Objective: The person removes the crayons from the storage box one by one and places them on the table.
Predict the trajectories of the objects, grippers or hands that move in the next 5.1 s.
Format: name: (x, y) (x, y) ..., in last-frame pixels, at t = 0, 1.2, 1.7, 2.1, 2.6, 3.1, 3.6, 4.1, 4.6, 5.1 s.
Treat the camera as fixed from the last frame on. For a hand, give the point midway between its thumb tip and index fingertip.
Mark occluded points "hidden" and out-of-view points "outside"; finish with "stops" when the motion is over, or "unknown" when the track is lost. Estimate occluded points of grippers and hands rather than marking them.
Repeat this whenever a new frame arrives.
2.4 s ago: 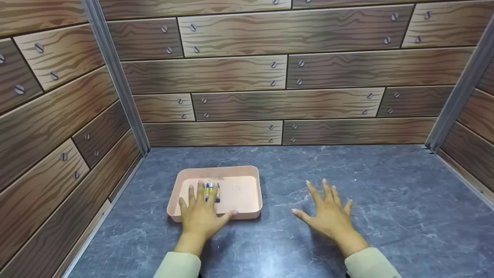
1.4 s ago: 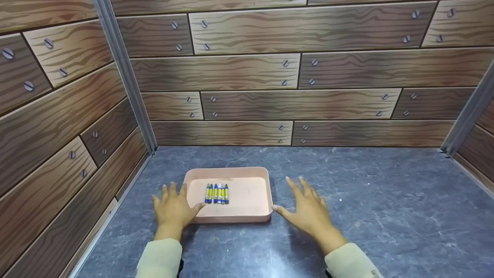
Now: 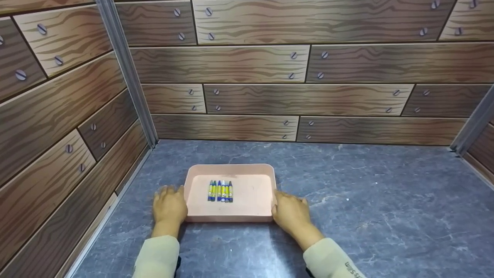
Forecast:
pink plastic tray: (231, 193) (247, 211) (253, 222) (258, 229) (261, 232) stops
green crayon with yellow label: (231, 192) (231, 192) (231, 192) (231, 192) (231, 192) (231, 192) (231, 192) (231, 192) (258, 241) (263, 240)
left hand: (191, 194) (204, 210) (208, 221) (211, 229) (214, 229) (217, 219) stops
right hand: (281, 199) (303, 219) (311, 231) (318, 241) (319, 240) (298, 218) (275, 217) (269, 222) (270, 227) (273, 232)

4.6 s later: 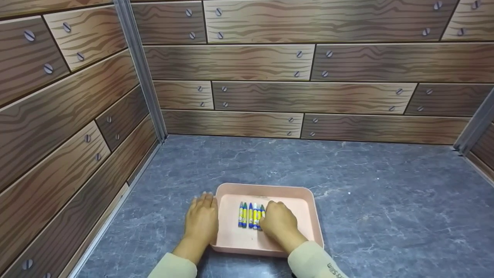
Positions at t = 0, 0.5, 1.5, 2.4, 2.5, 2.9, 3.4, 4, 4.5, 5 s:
green crayon with yellow label: (263, 216) (267, 217) (316, 198) (345, 223) (344, 225) (339, 232) stops
right hand: (273, 217) (276, 221) (317, 200) (350, 227) (349, 229) (345, 235) (341, 209) (321, 193) (288, 197) (273, 204)

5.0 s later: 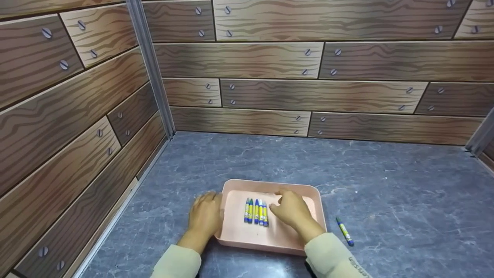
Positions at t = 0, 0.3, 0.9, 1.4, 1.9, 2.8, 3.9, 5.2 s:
light blue crayon with yellow label: (266, 214) (266, 214) (266, 213) (276, 209) (300, 194) (337, 198) (359, 228) (360, 231)
right hand: (279, 200) (276, 205) (274, 214) (280, 209) (305, 194) (341, 198) (363, 228) (357, 193)

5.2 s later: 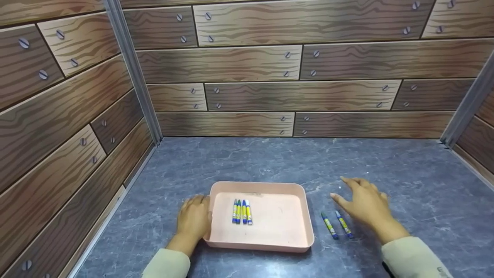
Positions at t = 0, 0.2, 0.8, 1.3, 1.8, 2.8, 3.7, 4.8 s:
white crayon with yellow label: (249, 212) (249, 212) (249, 212) (249, 212) (249, 212) (251, 210) (263, 195) (331, 191)
right hand: (339, 187) (330, 185) (295, 186) (268, 194) (258, 204) (259, 214) (269, 199) (334, 195)

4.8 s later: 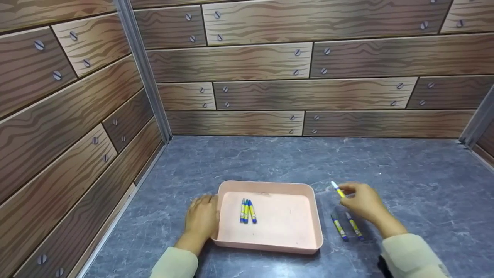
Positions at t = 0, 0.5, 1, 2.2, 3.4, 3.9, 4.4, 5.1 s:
white crayon with yellow label: (341, 193) (364, 207) (371, 223) (372, 227) stops
right hand: (344, 196) (366, 209) (373, 224) (374, 202) (310, 187) (283, 193) (264, 201) (258, 209)

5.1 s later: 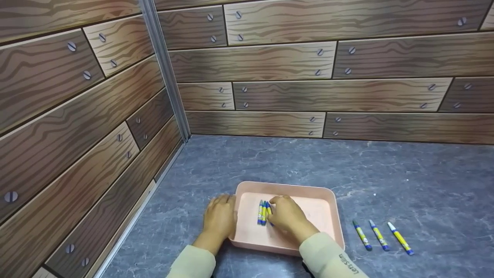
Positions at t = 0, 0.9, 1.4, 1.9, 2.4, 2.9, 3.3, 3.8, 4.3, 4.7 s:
dark blue crayon with yellow label: (269, 213) (278, 212) (284, 202) (311, 190) (355, 193) (386, 207) (408, 225) (416, 238) stops
right hand: (276, 211) (283, 214) (288, 203) (315, 192) (358, 195) (390, 209) (409, 224) (418, 236) (419, 234) (419, 217)

